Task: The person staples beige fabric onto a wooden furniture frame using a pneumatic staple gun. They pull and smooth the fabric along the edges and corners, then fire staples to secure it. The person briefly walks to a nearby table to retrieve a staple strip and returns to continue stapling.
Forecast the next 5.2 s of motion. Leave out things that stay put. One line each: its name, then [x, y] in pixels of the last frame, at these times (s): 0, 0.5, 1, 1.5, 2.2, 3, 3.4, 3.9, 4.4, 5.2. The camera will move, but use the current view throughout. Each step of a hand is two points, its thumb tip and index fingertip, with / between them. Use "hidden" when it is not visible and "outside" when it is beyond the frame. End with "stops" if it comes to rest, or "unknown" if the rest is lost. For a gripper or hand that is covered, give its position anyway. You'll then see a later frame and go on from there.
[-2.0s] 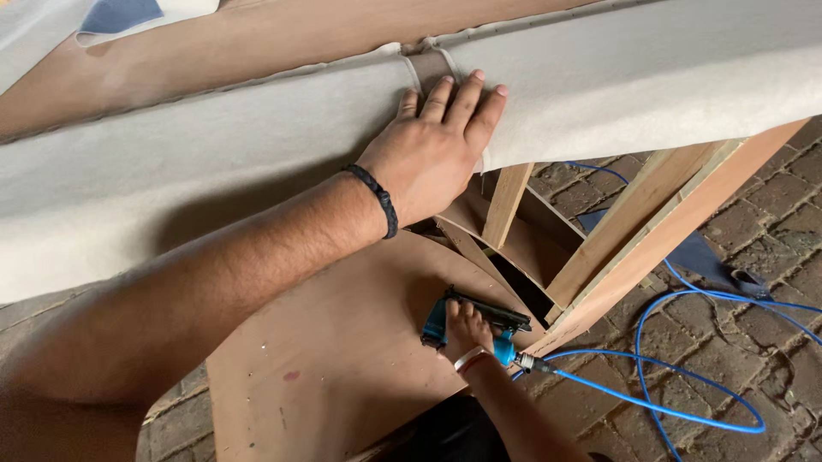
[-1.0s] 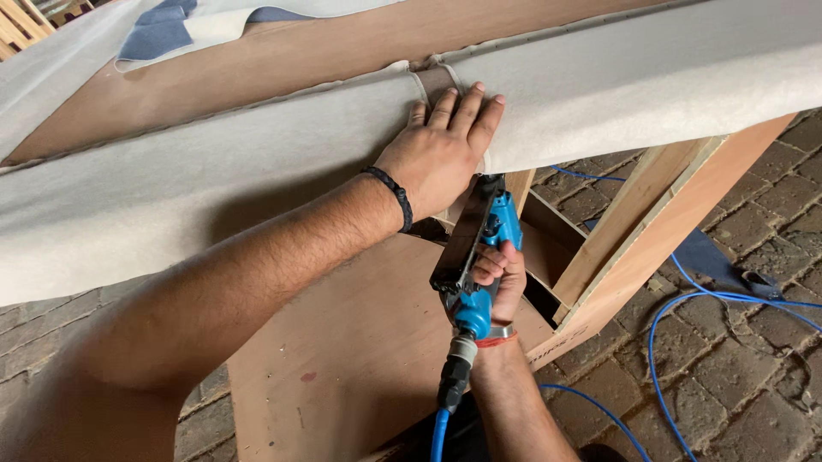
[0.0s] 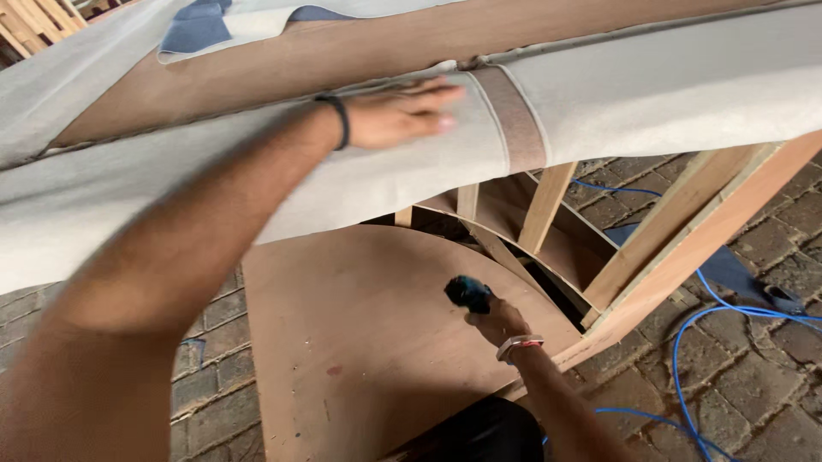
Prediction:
blue pneumatic staple gun: [478, 303] [462, 259] [462, 259] [462, 259] [462, 259] [477, 285] [481, 247] [451, 250] [420, 258] [453, 309]
beige upholstery fabric: [398, 157] [358, 152] [377, 144] [385, 136] [387, 128] [379, 130] [382, 130] [376, 134] [358, 142] [309, 145]
left hand: [439, 128]/[454, 93] [325, 99]/[339, 89] [431, 154]/[456, 106] [435, 169]/[470, 111] [441, 172]/[497, 129] [432, 161]/[501, 127] [435, 162]/[499, 127] [434, 175]/[500, 124] [401, 193]/[445, 118] [311, 132]/[336, 101]
right hand: [465, 317]/[476, 312] [413, 197]/[383, 208] [414, 207]/[393, 225] [497, 163]/[483, 133] [420, 252]/[435, 251] [480, 269]/[473, 275] [515, 250]/[503, 254] [484, 239]/[470, 245] [447, 240]/[426, 245] [322, 205]/[302, 220]

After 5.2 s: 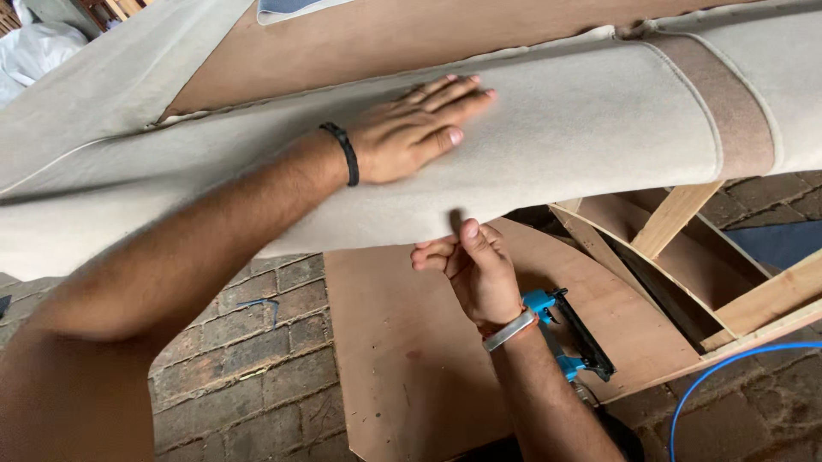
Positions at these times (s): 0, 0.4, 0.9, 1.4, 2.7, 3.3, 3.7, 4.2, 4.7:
blue pneumatic staple gun: [563, 336] [563, 336] [563, 336] [563, 336] [539, 317] [530, 288] [511, 285] [487, 286] [543, 316]
beige upholstery fabric: [456, 151] [473, 146] [488, 133] [488, 139] [473, 123] [471, 133] [468, 134] [463, 134] [466, 126]
left hand: [460, 136]/[486, 96] [495, 210]/[547, 150] [502, 204]/[550, 139] [524, 125]/[546, 68] [512, 184]/[586, 142] [512, 184]/[585, 140] [516, 190]/[585, 141] [459, 210]/[510, 109] [501, 170]/[514, 81]
right hand: [468, 224]/[440, 238] [465, 241]/[446, 245] [586, 188]/[564, 141] [577, 182]/[553, 143] [547, 292]/[528, 289] [562, 274]/[555, 301] [542, 261]/[539, 293] [510, 257]/[492, 267] [521, 327]/[531, 293]

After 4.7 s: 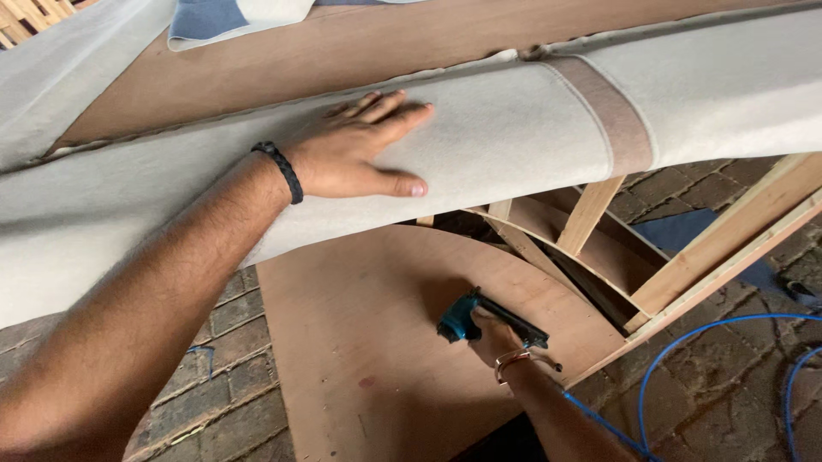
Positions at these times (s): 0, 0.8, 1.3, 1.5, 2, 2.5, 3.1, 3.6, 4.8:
blue pneumatic staple gun: [485, 327] [519, 342] [519, 342] [519, 342] [519, 342] [519, 342] [519, 342] [519, 342] [434, 337]
beige upholstery fabric: [385, 151] [445, 142] [444, 146] [434, 156] [386, 200] [365, 244] [338, 214] [359, 191] [321, 164]
left hand: [422, 192]/[426, 108] [597, 130]/[588, 80] [484, 143]/[494, 88] [485, 137]/[496, 95] [365, 178]/[401, 146] [369, 175]/[401, 150] [332, 238]/[372, 183] [410, 248]/[458, 198] [340, 217]/[411, 189]
right hand: [466, 341]/[472, 306] [660, 240]/[668, 216] [460, 202]/[492, 143] [405, 235]/[447, 180] [429, 243]/[496, 214] [361, 345]/[343, 336] [375, 313]/[378, 275] [375, 261]/[382, 223] [422, 332]/[451, 325]

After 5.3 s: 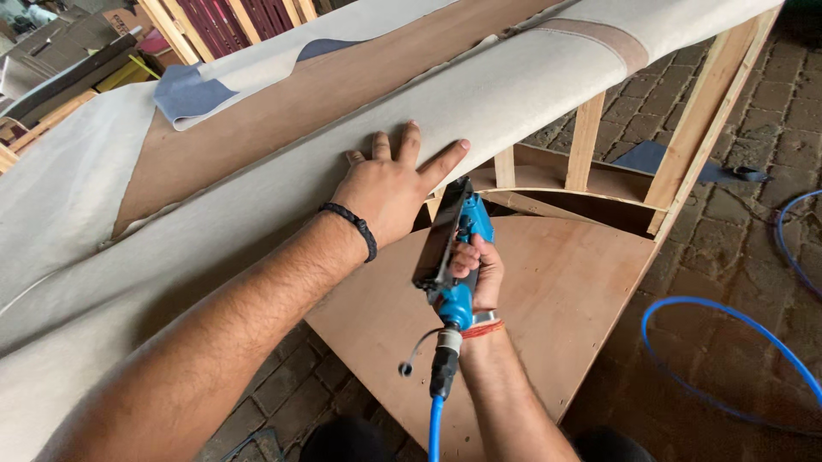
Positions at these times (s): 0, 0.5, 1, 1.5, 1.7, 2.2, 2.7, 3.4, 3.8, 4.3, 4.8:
blue pneumatic staple gun: [456, 253] [431, 269] [458, 308] [455, 338] [455, 338] [455, 338] [455, 338] [455, 338] [469, 334] [430, 341] [361, 312]
beige upholstery fabric: [385, 151] [382, 153] [337, 192] [335, 201] [326, 215] [339, 228] [340, 218] [340, 205] [328, 190] [320, 185] [317, 186]
left hand: [413, 187]/[463, 141] [417, 190]/[464, 140] [279, 197]/[284, 158] [286, 203]/[289, 163] [291, 218]/[300, 172] [367, 246]/[388, 184] [296, 216]/[297, 162] [354, 244]/[382, 181] [335, 225]/[381, 173] [330, 226]/[364, 162] [327, 226]/[365, 166]
right hand: [479, 235]/[469, 236] [452, 244]/[444, 248] [436, 299]/[449, 292] [376, 238]/[336, 229] [379, 233]/[357, 203] [388, 260]/[370, 226] [386, 250]/[367, 215] [380, 239]/[364, 226] [440, 334]/[460, 298] [418, 314]/[424, 318] [385, 282]/[389, 304]

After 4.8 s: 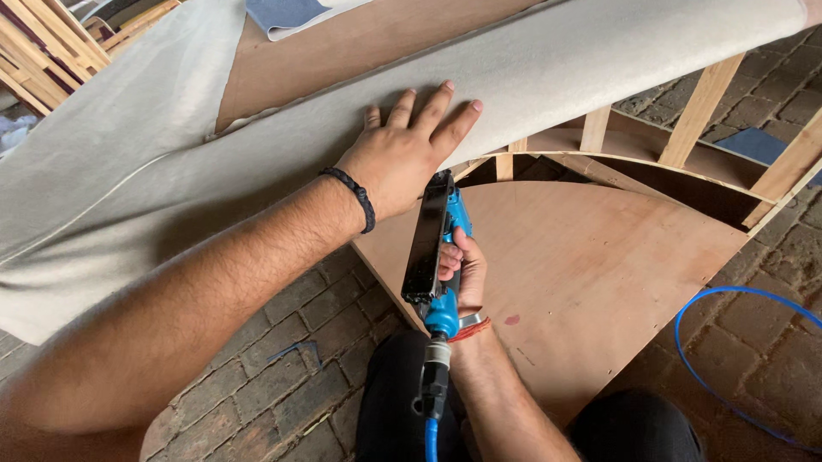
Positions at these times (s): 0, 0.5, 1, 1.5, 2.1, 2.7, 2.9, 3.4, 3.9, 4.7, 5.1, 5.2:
blue pneumatic staple gun: [439, 254] [483, 228] [534, 265] [598, 158] [489, 35] [443, 56] [443, 56] [443, 56] [443, 56] hidden hidden hidden
beige upholstery fabric: [405, 122] [400, 125] [403, 157] [444, 163] [488, 150] stops
left hand: [419, 163]/[475, 103] [412, 171]/[477, 110] [436, 199]/[485, 110] [454, 235]/[477, 154] [389, 263]/[376, 200] [375, 169]/[383, 182] [443, 150]/[456, 157] outside outside outside unknown
right hand: [460, 230]/[459, 253] [506, 206]/[502, 233] [566, 247]/[540, 242] [598, 170]/[584, 186] [553, 94]/[457, 60] [463, 156]/[458, 124] [597, 273]/[606, 251] outside unknown

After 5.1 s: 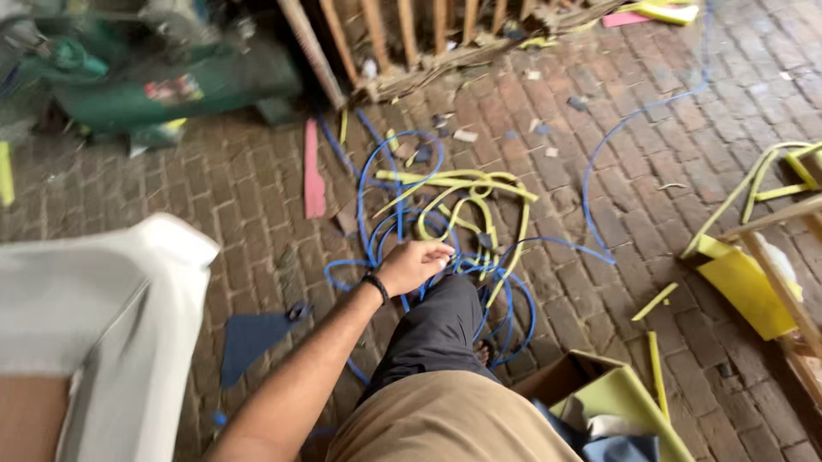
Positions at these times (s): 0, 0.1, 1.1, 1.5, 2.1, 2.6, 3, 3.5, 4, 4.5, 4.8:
left hand: [443, 263]/[448, 252] [456, 247]/[461, 238] outside outside outside outside outside outside outside outside outside
right hand: [648, 332]/[645, 310] [673, 305]/[670, 284] [775, 63]/[768, 64] outside outside outside outside outside outside unknown

